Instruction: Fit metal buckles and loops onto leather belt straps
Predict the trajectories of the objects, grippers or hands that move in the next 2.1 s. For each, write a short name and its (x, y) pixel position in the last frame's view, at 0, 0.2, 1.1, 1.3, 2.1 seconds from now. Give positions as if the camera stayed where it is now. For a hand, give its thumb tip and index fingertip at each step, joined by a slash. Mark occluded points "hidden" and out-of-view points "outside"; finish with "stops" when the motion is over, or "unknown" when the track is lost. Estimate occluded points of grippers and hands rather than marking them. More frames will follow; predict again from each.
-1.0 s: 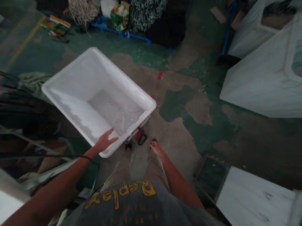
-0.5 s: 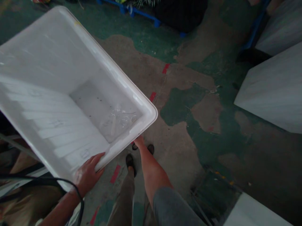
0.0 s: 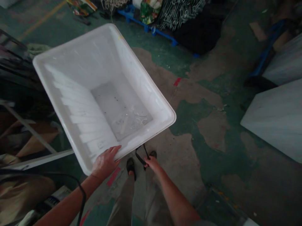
large white plastic tub cart: (105, 99) (102, 100) (115, 120) (119, 118) (132, 127)
black pull strap: (143, 155) (151, 161) (146, 167) (147, 164) (202, 164)
left hand: (117, 159)/(120, 147) (118, 154)/(122, 144) (136, 173)/(139, 160) (143, 170)/(145, 158) (111, 158)/(94, 154)
right hand: (145, 160)/(147, 165) (152, 180)/(154, 183) (146, 195)/(147, 200) (143, 201)/(145, 203) (220, 151)/(209, 140)

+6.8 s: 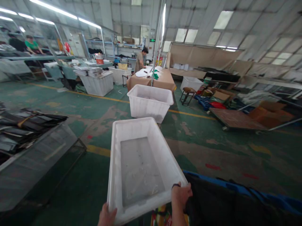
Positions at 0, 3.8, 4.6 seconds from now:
large white plastic tub cart: (142, 168) (42, 85) outside
black pull strap: (176, 185) hidden (11, 75)
left hand: (112, 206)/(109, 204) (46, 93)/(47, 93) (1, 83)/(4, 84)
right hand: (182, 182)/(191, 184) (61, 83)/(60, 85) (3, 71)/(0, 70)

